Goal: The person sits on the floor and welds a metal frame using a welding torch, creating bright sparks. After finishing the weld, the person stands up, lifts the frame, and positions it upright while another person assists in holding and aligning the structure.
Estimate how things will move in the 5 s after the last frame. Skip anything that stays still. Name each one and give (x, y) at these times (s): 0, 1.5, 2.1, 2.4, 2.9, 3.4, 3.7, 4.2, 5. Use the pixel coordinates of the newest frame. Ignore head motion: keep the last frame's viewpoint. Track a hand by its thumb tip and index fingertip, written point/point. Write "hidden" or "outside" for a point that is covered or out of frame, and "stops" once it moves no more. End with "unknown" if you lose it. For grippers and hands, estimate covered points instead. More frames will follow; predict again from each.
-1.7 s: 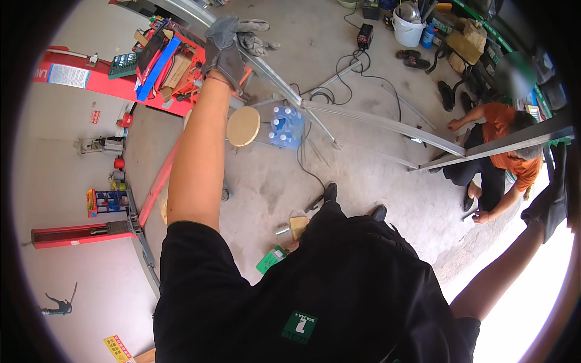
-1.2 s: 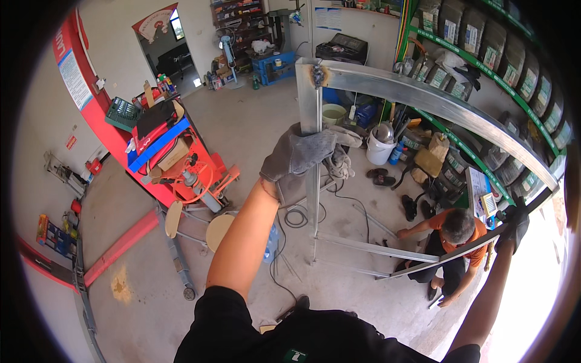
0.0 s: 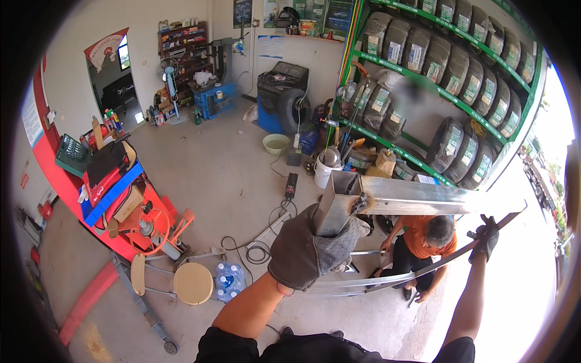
welded metal tube frame: (363, 283) (400, 285) (398, 287) (408, 290) (407, 291) (404, 289) (400, 288) (394, 286) (395, 284)
left hand: (354, 229)/(343, 212) (242, 167)/(256, 178) (239, 180)/(253, 187) (240, 187)/(254, 193) (239, 186)/(254, 192) (240, 189)/(253, 193) (238, 190)/(249, 193) (248, 199)/(250, 200) (253, 219)/(264, 222)
right hand: (492, 217)/(483, 216) (459, 226)/(452, 230) (456, 238)/(454, 235) (474, 241)/(474, 233) (472, 243)/(473, 238) (470, 238)/(474, 228) (466, 238)/(467, 229) (467, 234)/(469, 227) (475, 229)/(470, 231)

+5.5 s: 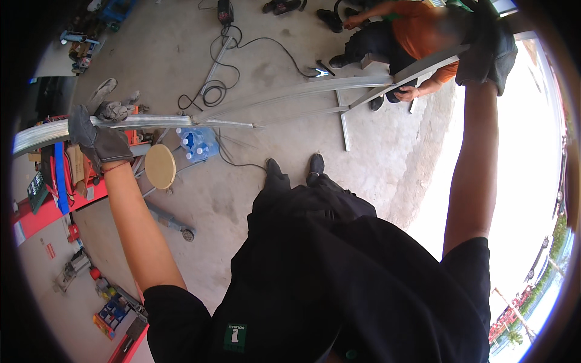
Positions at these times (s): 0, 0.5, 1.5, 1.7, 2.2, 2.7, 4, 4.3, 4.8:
welded metal tube frame: (293, 90) (307, 87) (317, 91) (306, 98) (288, 100) (278, 101) (288, 90) stops
left hand: (91, 100)/(106, 85) (96, 104)/(106, 89) (87, 99)/(103, 84) (89, 100)/(107, 84) (95, 89)/(117, 75) (90, 86)/(127, 67) (102, 56)/(122, 43) (98, 58)/(129, 40) (93, 67)/(123, 47)
right hand: (489, 3)/(472, 3) outside/(466, 1) outside (478, 9)/(468, 5) (485, 36)/(481, 35) (486, 35)/(480, 30) (503, 41)/(490, 21) (495, 37)/(486, 30) (487, 35)/(480, 30)

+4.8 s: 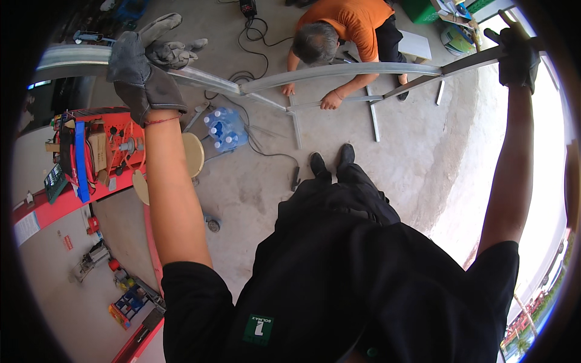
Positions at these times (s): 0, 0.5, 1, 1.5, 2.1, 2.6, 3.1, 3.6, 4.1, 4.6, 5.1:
welded metal tube frame: (340, 69) (342, 69) (341, 71) (341, 68) (340, 67) (334, 68) (342, 66) (359, 60) (366, 58) (365, 54) (355, 54)
left hand: (131, 33)/(164, 18) (141, 24)/(169, 22) (132, 33)/(158, 27) (132, 30)/(160, 19) (129, 29)/(161, 16) (128, 34)/(160, 26) (137, 30)/(170, 15) (122, 47)/(155, 27) (120, 55)/(150, 40) (115, 66)/(137, 58) (127, 53)/(134, 62)
right hand: (508, 25)/(502, 21) (508, 32)/(504, 25) (508, 28)/(507, 32) (506, 28)/(505, 32) (505, 28)/(504, 33) (504, 23)/(498, 15) (510, 25)/(503, 13) (499, 26)/(495, 26) (499, 24)/(492, 16) (505, 27)/(494, 16) (491, 27)/(495, 30)

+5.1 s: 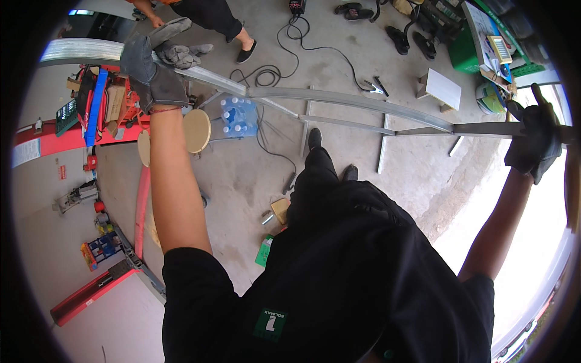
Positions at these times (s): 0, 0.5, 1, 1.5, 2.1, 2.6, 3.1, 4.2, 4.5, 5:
welded metal tube frame: (352, 100) (328, 98) (333, 97) (328, 97) (319, 101) (333, 102) (383, 110) (388, 106) stops
left hand: (150, 38)/(156, 46) (166, 29)/(176, 23) (194, 25)/(211, 2) (184, 28)/(202, 12) (174, 36)/(193, 23) (159, 35)/(183, 30) (155, 46)/(171, 47) (151, 47)/(165, 46) (151, 47)/(167, 43) (151, 44)/(172, 31)
right hand: (523, 103)/(526, 109) (531, 115)/(529, 115) (540, 122)/(538, 118) (532, 116)/(531, 112) (537, 114)/(531, 107) (533, 105)/(524, 91) (526, 87)/(518, 98) (531, 98)/(518, 94) (529, 93)/(518, 93) (526, 92)/(517, 91)

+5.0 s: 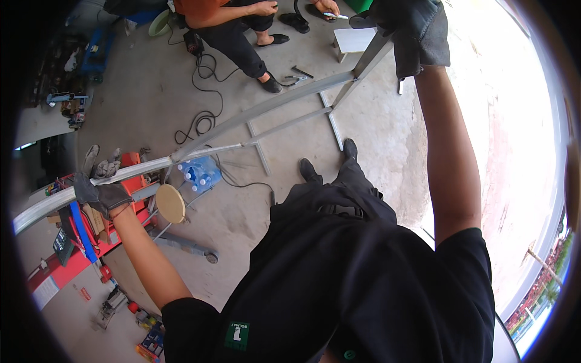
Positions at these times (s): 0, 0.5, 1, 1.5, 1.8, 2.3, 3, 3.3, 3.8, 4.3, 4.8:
welded metal tube frame: (261, 108) (271, 105) (271, 104) (245, 113) (235, 120) (242, 119) (223, 133) (216, 132) (213, 132) stops
right hand: outside outside outside (389, 4)/outside (390, 2)/outside (387, 3)/outside (381, 6)/outside outside outside stops

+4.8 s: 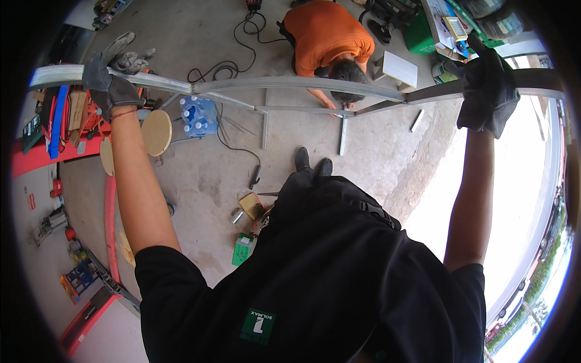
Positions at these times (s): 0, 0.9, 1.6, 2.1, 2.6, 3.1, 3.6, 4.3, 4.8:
welded metal tube frame: (299, 83) (302, 80) (309, 82) (316, 85) (325, 87) (341, 92) (357, 98) (366, 104) (367, 107)
left hand: (102, 54)/(123, 45) (95, 54)/(119, 43) (106, 50)/(121, 41) (107, 45)/(134, 30) (106, 48)/(134, 31) (104, 49)/(121, 31) (101, 48)/(119, 42) (101, 45)/(114, 41) (103, 45)/(113, 40)
right hand: (472, 65)/(469, 37) (475, 64)/(473, 37) (482, 71)/(482, 48) (479, 77)/(483, 55) (480, 78)/(478, 52) (487, 88)/(489, 64) (493, 92)/(492, 70) (498, 97)/(498, 79) (497, 100)/(499, 79)

